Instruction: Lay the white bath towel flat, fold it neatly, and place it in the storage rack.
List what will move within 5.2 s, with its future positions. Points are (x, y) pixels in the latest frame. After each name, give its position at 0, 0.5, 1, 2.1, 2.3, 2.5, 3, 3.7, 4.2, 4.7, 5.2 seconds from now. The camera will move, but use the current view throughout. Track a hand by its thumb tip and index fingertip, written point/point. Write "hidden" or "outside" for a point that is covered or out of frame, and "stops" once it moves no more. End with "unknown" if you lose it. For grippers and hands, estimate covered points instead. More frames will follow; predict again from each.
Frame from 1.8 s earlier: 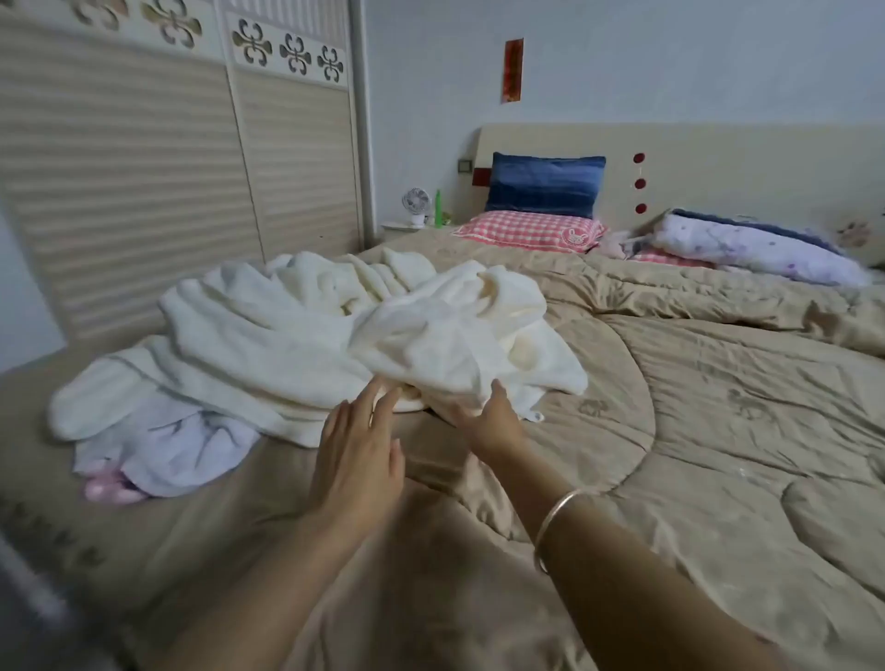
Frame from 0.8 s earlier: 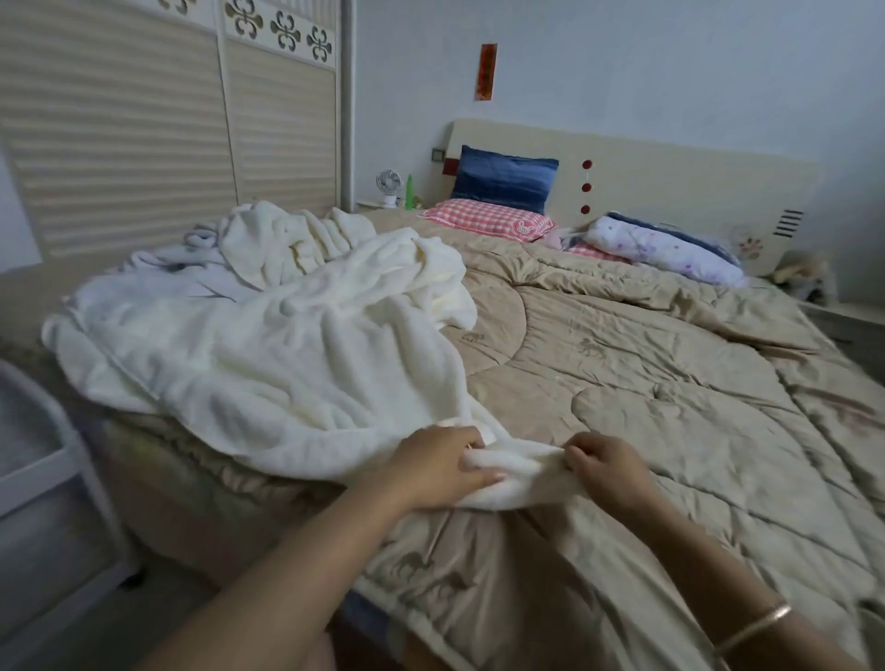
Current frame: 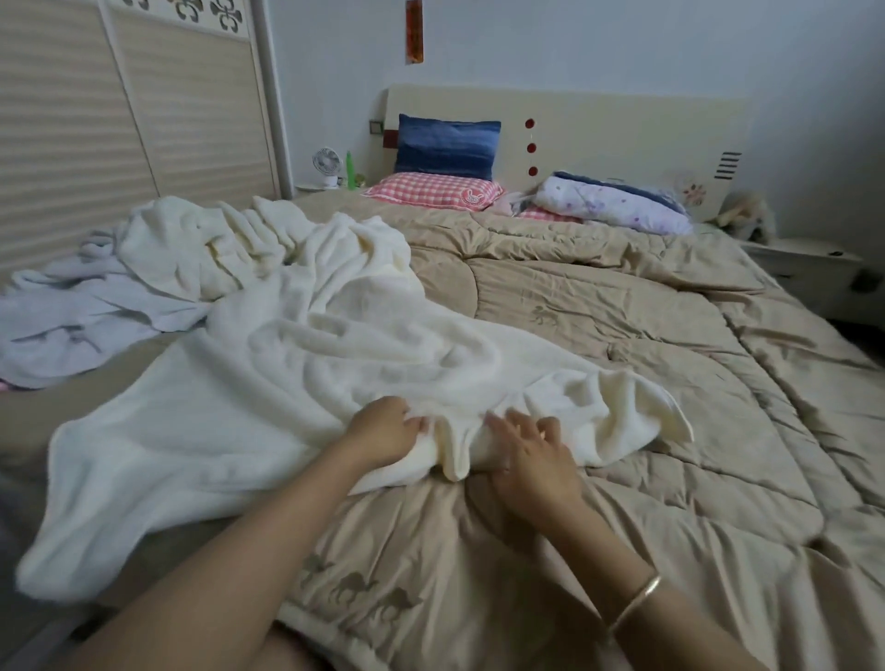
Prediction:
white bath towel: (346, 374) (510, 357) (507, 391) (763, 488) (718, 483) (666, 491) (642, 501) (583, 430) (614, 474) (606, 483) (630, 417)
left hand: (418, 413)/(405, 435) (666, 339)/(681, 324) (428, 456)/(471, 456) (811, 567)/(774, 598) (677, 537)/(629, 551) (621, 593)/(574, 570) (597, 408)/(593, 422) (582, 382)/(574, 380) (646, 446)/(626, 446) (591, 414)/(594, 417) (614, 351)/(622, 370)
right hand: (499, 456)/(492, 409) (748, 375)/(782, 345) (570, 498)/(624, 469) outside outside (846, 619)/(831, 611) (809, 472)/(792, 471) (673, 381)/(670, 353) (739, 443)/(767, 455) (775, 448)/(761, 431) (788, 379)/(783, 365)

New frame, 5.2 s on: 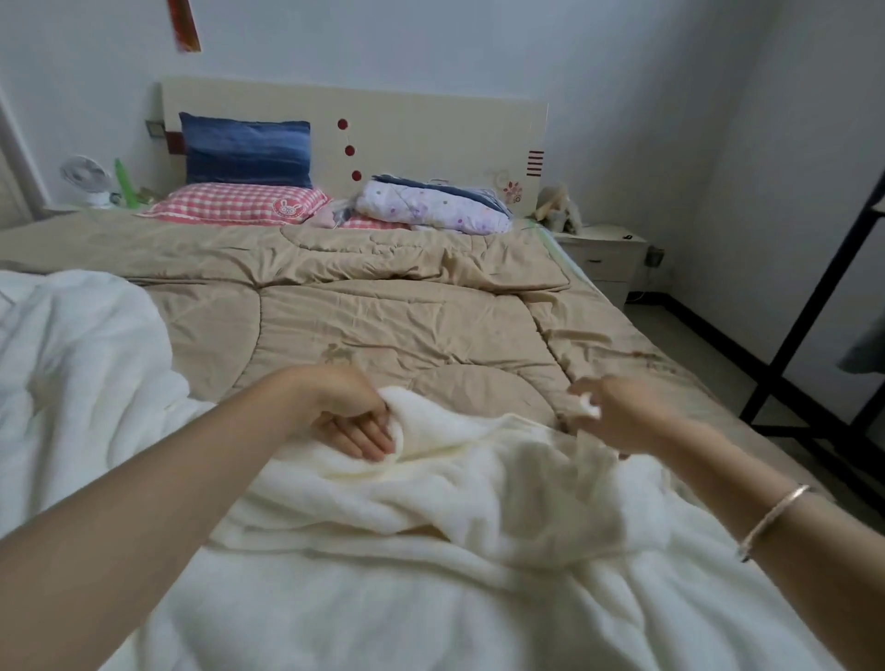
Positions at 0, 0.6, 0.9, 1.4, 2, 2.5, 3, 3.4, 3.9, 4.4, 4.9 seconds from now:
white bath towel: (380, 533) (417, 428) (411, 391) (378, 426) (461, 667) outside (515, 667) (469, 471) (496, 425) (502, 398) (459, 394)
left hand: (378, 417)/(387, 445) (389, 335)/(391, 352) (430, 305)/(419, 259) (540, 428)/(546, 412) outside outside outside (566, 438)/(589, 437) (588, 386)/(576, 369) (596, 378)/(573, 356) (577, 376)/(550, 350)
right hand: (571, 413)/(568, 393) (555, 344)/(552, 339) (521, 328)/(532, 279) (577, 405)/(567, 390) (881, 663)/outside outside outside (707, 433)/(686, 466) (664, 380)/(676, 393) (692, 357)/(686, 362) (581, 320)/(583, 336)

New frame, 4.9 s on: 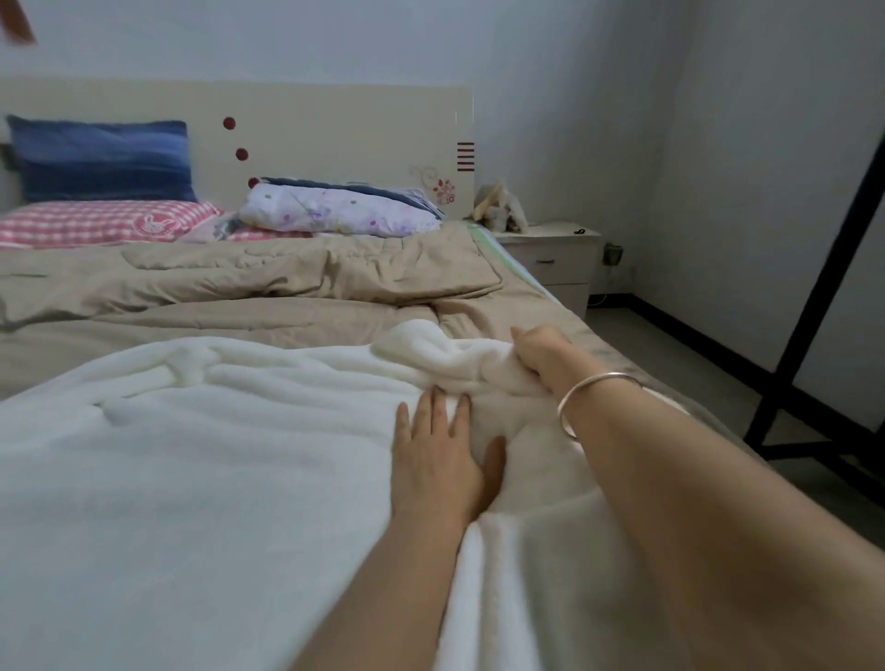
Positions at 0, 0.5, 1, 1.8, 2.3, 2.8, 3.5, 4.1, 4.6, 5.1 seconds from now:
white bath towel: (304, 484) (317, 481) (334, 503) outside hidden hidden outside outside outside outside
left hand: (499, 436)/(461, 386) (499, 434)/(466, 381) (488, 435)/(461, 410) unknown
right hand: (512, 332)/(520, 357) (545, 279)/(566, 267) (538, 453)/(541, 408) unknown

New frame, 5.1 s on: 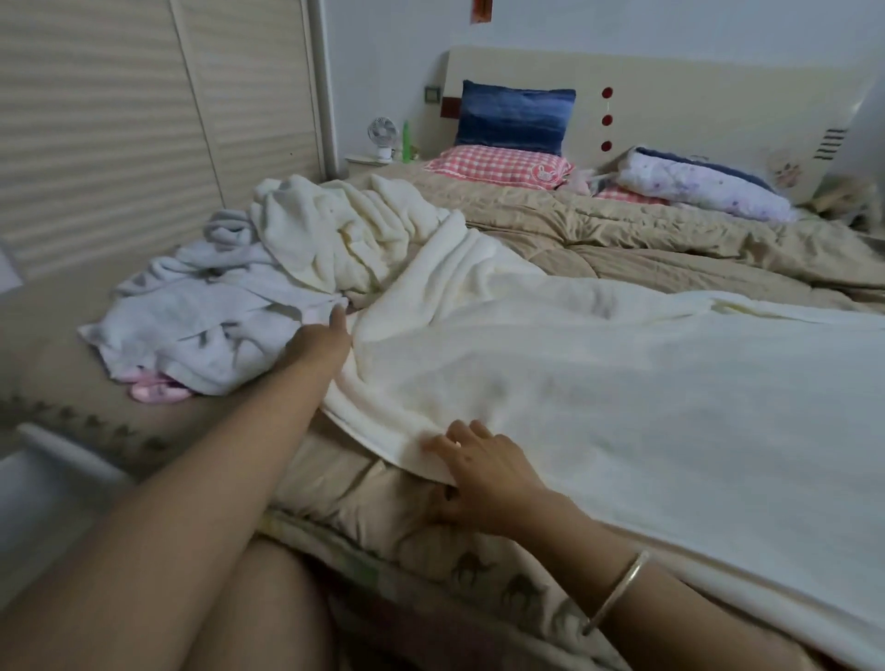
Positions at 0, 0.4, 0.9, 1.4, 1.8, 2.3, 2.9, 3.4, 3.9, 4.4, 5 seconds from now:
white bath towel: (608, 401) (650, 398) (624, 427) (624, 427) (624, 427) (624, 427) (624, 427) (602, 384) (640, 349) (644, 339) (647, 333)
left hand: (341, 307)/(318, 323) (351, 362)/(338, 376) (522, 459)/(530, 415) (809, 635)/(808, 602) (603, 337)/(613, 336) (587, 364)/(586, 340) (563, 380)/(555, 348) (580, 319)/(574, 310) (638, 285)/(640, 291) (651, 308)/(643, 309) (630, 290)/(631, 272)
right hand: (428, 500)/(421, 433) (568, 484)/(560, 474) (630, 570)/(618, 531) outside (702, 401)/(715, 374) (683, 423)/(705, 402) (597, 366)/(611, 348) (633, 300)/(630, 297) (712, 305)/(702, 287) (696, 287)/(693, 281) (657, 279)/(655, 275)

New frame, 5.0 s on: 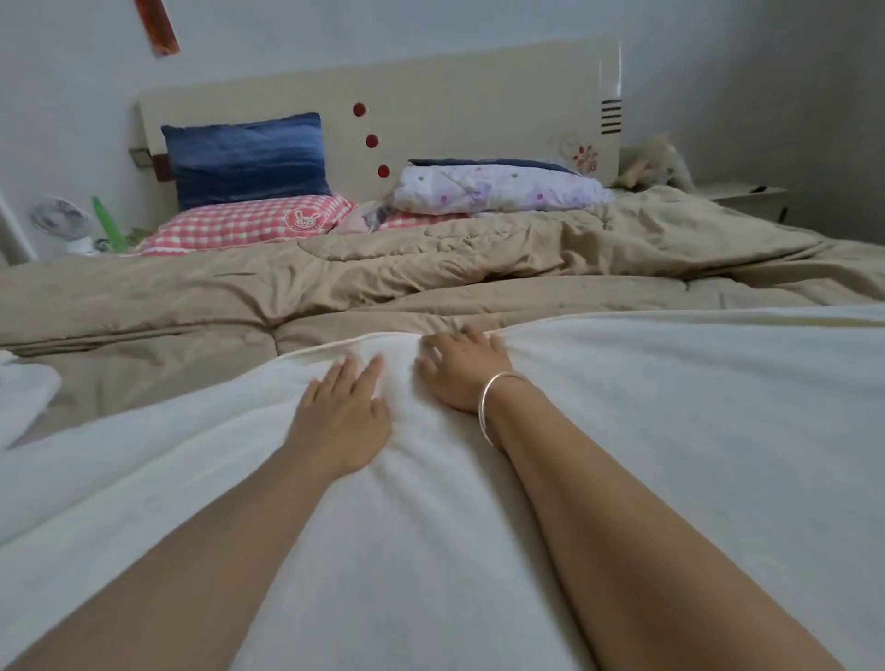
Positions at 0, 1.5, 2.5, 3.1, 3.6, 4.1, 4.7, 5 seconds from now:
white bath towel: (442, 484) (324, 548) hidden hidden hidden hidden hidden hidden
left hand: (379, 397)/(377, 354) (252, 454)/(285, 443) unknown
right hand: (426, 354)/(430, 342) (420, 458)/(440, 398) unknown

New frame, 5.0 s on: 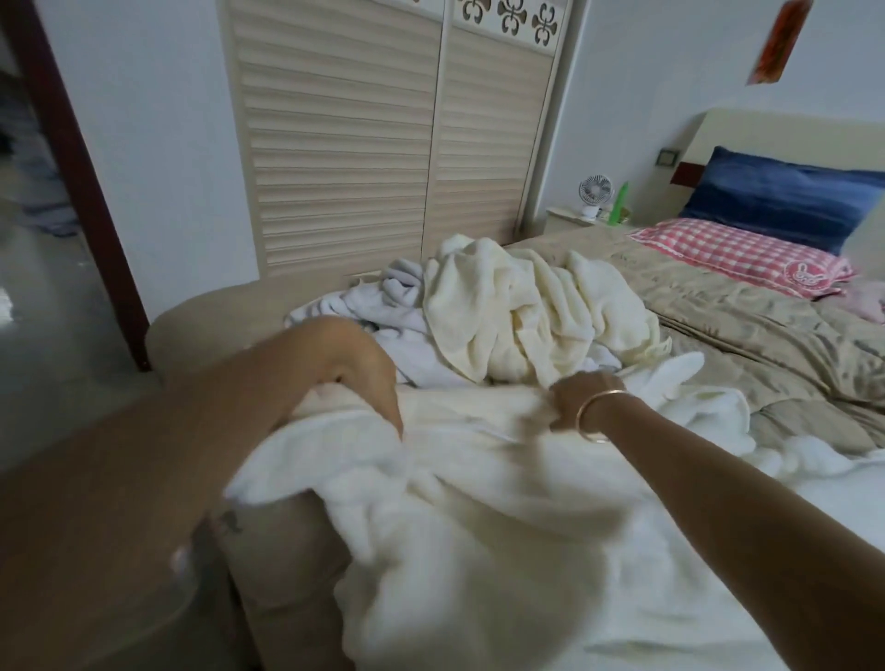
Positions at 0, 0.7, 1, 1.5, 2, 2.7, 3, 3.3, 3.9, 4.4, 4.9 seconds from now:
white bath towel: (567, 512) (502, 445) (649, 562) outside hidden hidden hidden hidden hidden hidden hidden
left hand: (396, 427)/(377, 405) (355, 357)/(336, 323) (552, 478)/(525, 430) unknown
right hand: (551, 423)/(559, 392) (533, 319)/(528, 281) (677, 343)/(695, 291) unknown

